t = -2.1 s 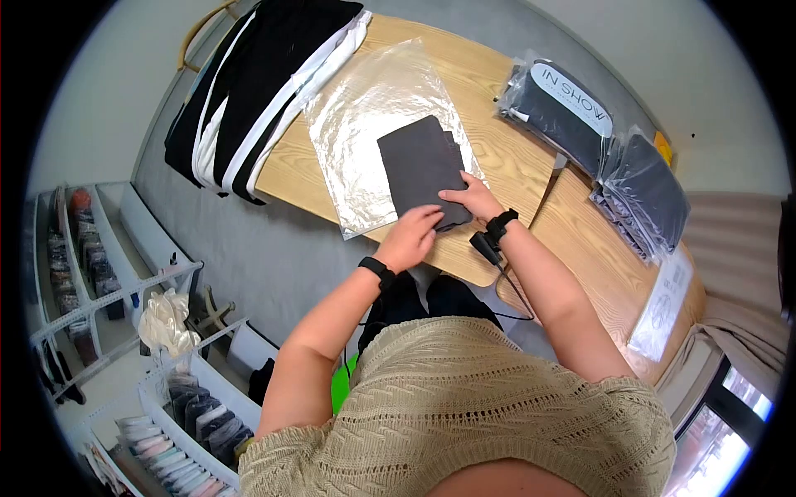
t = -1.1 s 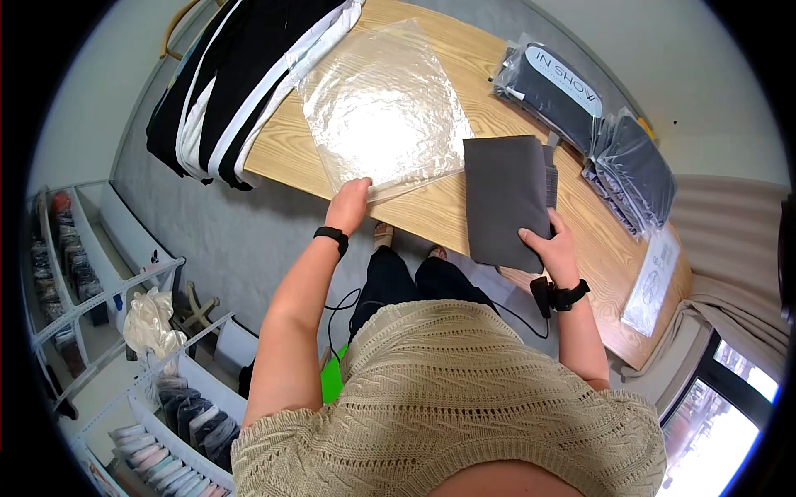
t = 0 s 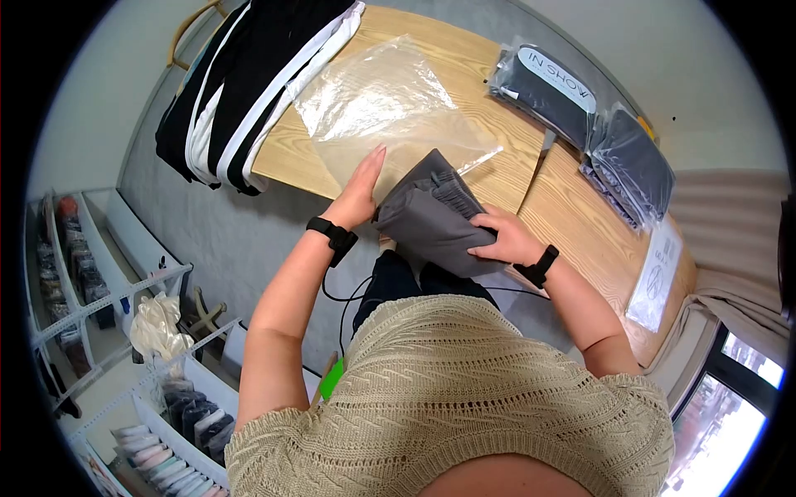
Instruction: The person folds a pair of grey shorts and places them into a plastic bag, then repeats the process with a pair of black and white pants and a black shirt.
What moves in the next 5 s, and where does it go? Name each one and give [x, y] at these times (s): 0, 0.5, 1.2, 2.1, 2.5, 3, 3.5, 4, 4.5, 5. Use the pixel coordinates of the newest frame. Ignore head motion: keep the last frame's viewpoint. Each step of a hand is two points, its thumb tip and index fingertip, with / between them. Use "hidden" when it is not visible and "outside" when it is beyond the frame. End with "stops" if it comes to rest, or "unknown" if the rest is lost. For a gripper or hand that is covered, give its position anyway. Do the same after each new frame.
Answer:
folded grey shorts: [438, 215] [450, 219] [447, 175] [415, 144] [400, 168] [404, 172] [406, 175] [406, 158] [424, 186] [430, 48]
clear plastic bag: [388, 122] [390, 124] [416, 133] [400, 127] [393, 142] [396, 147] [398, 147] [401, 143] [406, 85] [422, 89]
left hand: [373, 189]/[387, 145] [389, 200]/[408, 159] [437, 221]/[471, 189] [403, 231]/[431, 207] [378, 234]/[404, 214] [375, 245]/[374, 236] [358, 241]/[347, 244] [257, 145]/[268, 140] [173, 13]/[188, 17] [291, 143]/[294, 138]
right hand: [474, 247]/[473, 222] [475, 230]/[472, 208] [466, 195]/[469, 179] [410, 175]/[422, 157] [449, 170]/[447, 153] [439, 223]/[433, 205] [478, 202]/[483, 194] [541, 107]/[525, 100] [623, 5]/outside [555, 133]/[548, 122]

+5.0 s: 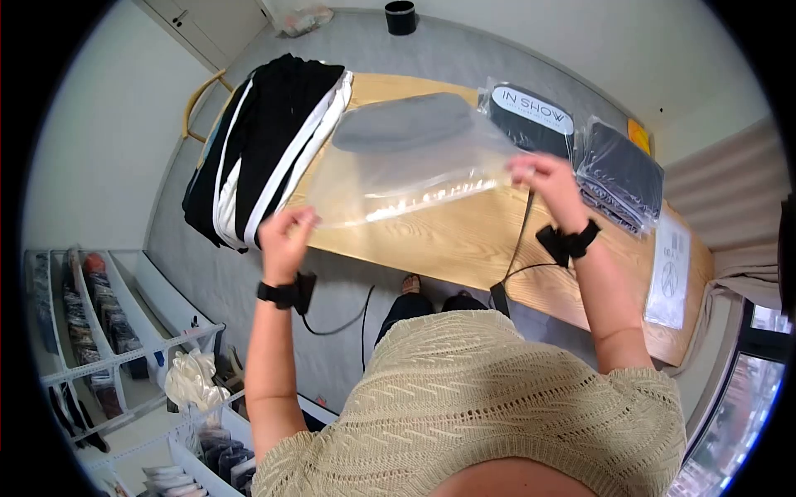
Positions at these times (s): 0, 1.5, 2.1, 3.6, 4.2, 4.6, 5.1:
folded grey shorts: [402, 122] [413, 177] [415, 183] [422, 207] [422, 211] [418, 210] [423, 198]
clear plastic bag: [404, 155] [420, 208] [422, 210] [422, 207] [422, 210] [420, 210] [424, 197]
left hand: [308, 214]/[310, 210] [375, 219]/[373, 223] [357, 244]/[367, 229] [362, 220]/[365, 243] [362, 224]/[369, 250] [362, 223]/[369, 250] [409, 215]/[408, 192]
right hand: [515, 170]/[509, 161] [468, 203]/[468, 199] [497, 219]/[483, 203] [499, 209]/[493, 220] [495, 202]/[496, 210] [467, 194]/[472, 185] [425, 206]/[424, 186]

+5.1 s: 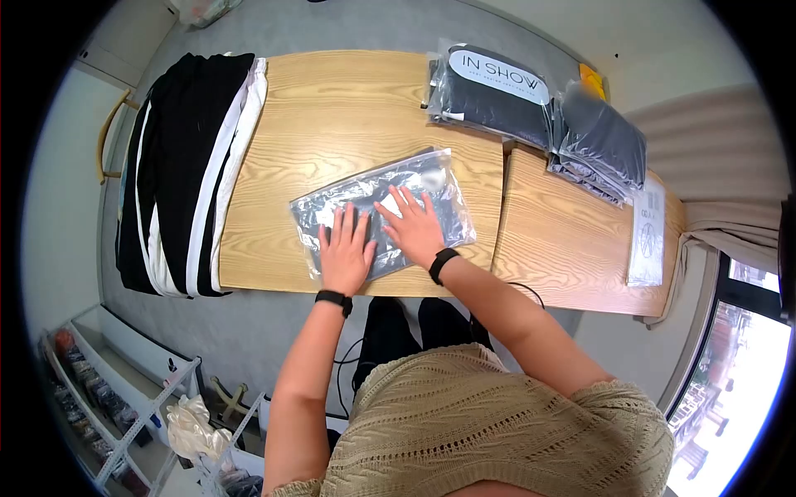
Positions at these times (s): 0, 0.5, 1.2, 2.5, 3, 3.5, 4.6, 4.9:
folded grey shorts: [381, 214] [377, 210] [376, 212] [377, 210] [375, 214] [378, 215] [369, 224] [393, 228]
clear plastic bag: [383, 214] [377, 210] [378, 211] [377, 210] [375, 214] [378, 215] [369, 225] [393, 229]
right hand: [386, 224]/[379, 199] [389, 215]/[380, 192] [377, 237]/[372, 208] [410, 218]/[404, 193] [414, 220]/[407, 195] [456, 249]/[438, 230] [431, 220]/[434, 201] [458, 217]/[463, 206]

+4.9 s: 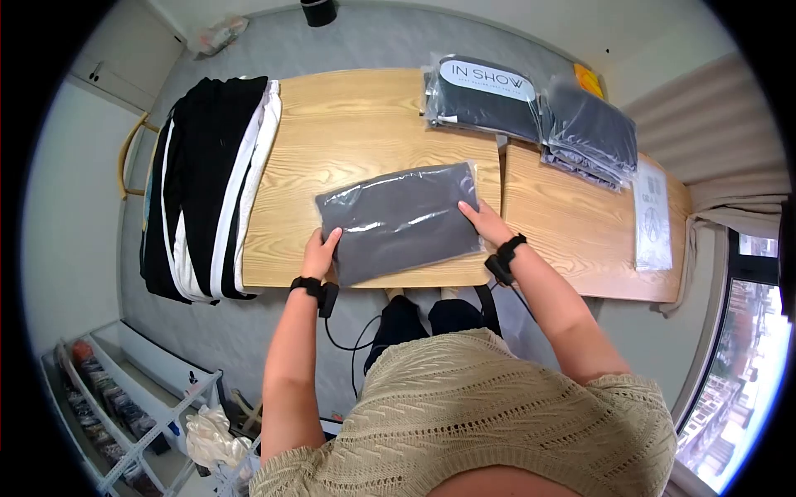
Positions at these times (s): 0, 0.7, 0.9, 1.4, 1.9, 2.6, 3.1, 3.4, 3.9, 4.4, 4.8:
folded grey shorts: [400, 221] [403, 223] [404, 221] [404, 211] [404, 212] [403, 213] [402, 212] [399, 216] [404, 222] [493, 230] [634, 151]
clear plastic bag: [400, 221] [403, 223] [404, 221] [404, 211] [404, 212] [403, 213] [402, 212] [399, 216] [404, 222] [493, 230] [634, 151]
left hand: [338, 230]/[333, 229] [357, 256]/[337, 249] [388, 242]/[390, 213] [394, 236]/[399, 207] unknown
right hand: [457, 205]/[463, 198] [457, 238]/[472, 219] [426, 233]/[421, 209] [422, 227]/[417, 202] [421, 224]/[417, 201] [401, 222]/[401, 197] [401, 221]/[402, 196] [422, 217]/[427, 187] [454, 223]/[467, 222] [557, 236]/[548, 234] [668, 200]/[667, 186]

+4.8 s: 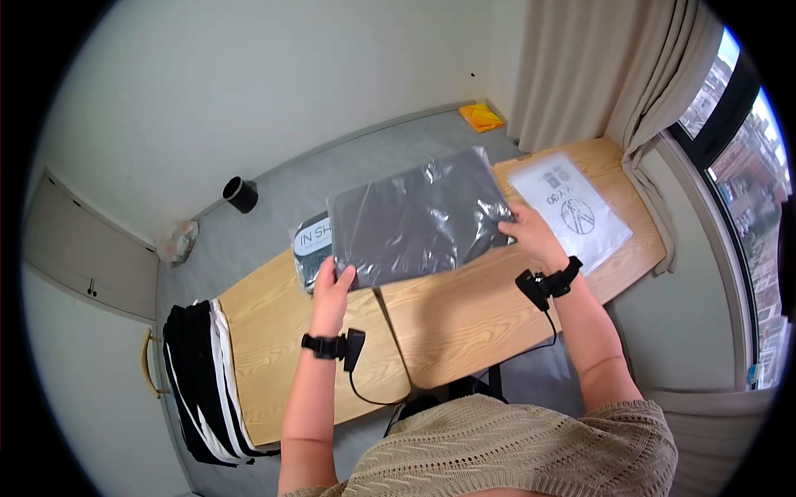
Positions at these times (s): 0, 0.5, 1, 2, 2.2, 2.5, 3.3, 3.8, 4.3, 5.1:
folded grey shorts: [419, 220] [430, 191] stops
clear plastic bag: [419, 220] [430, 191] stops
black pants with white side stripes: [198, 375] [198, 375] [198, 375] [198, 379] [196, 378] [188, 386] [254, 397] [271, 393] [324, 424] [400, 460]
left hand: [350, 266]/[348, 252] [386, 230]/[383, 228] [301, 339]/[302, 333] [216, 424]/[210, 427] [212, 419]/[212, 418] [224, 416]/[230, 417] [211, 370]/[202, 368] [231, 357]/[227, 355] [320, 427]/[320, 415] outside
right hand: [498, 225]/[490, 211] [491, 192]/[491, 184] [478, 247]/[478, 247] [296, 381]/[297, 379] [275, 395]/[277, 393] [250, 413]/[256, 417] [304, 414]/[307, 415] [321, 424]/[329, 421] [394, 428]/[401, 407] [457, 446]/[450, 411]

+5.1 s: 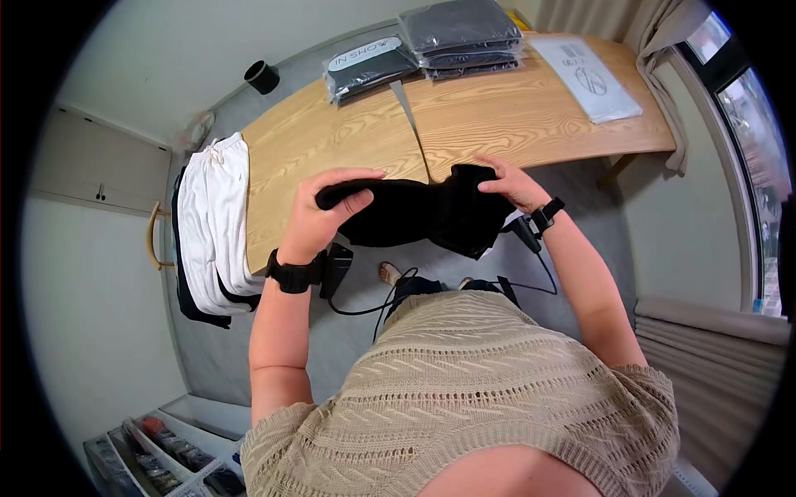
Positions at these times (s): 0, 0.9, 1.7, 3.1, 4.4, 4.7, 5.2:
black pants with white side stripes: [417, 214] [454, 244] [496, 186] [498, 229] [372, 163] [353, 183] [359, 185]
left hand: [372, 194]/[375, 174] [333, 214]/[332, 198] [511, 155]/[490, 135] [484, 221]/[499, 165] unknown
right hand: [483, 186]/[475, 156] [583, 233]/[580, 210] [505, 169]/[499, 151] [523, 223]/[519, 182] [483, 247]/[488, 228] [484, 240]/[490, 229] [537, 226]/[540, 222]

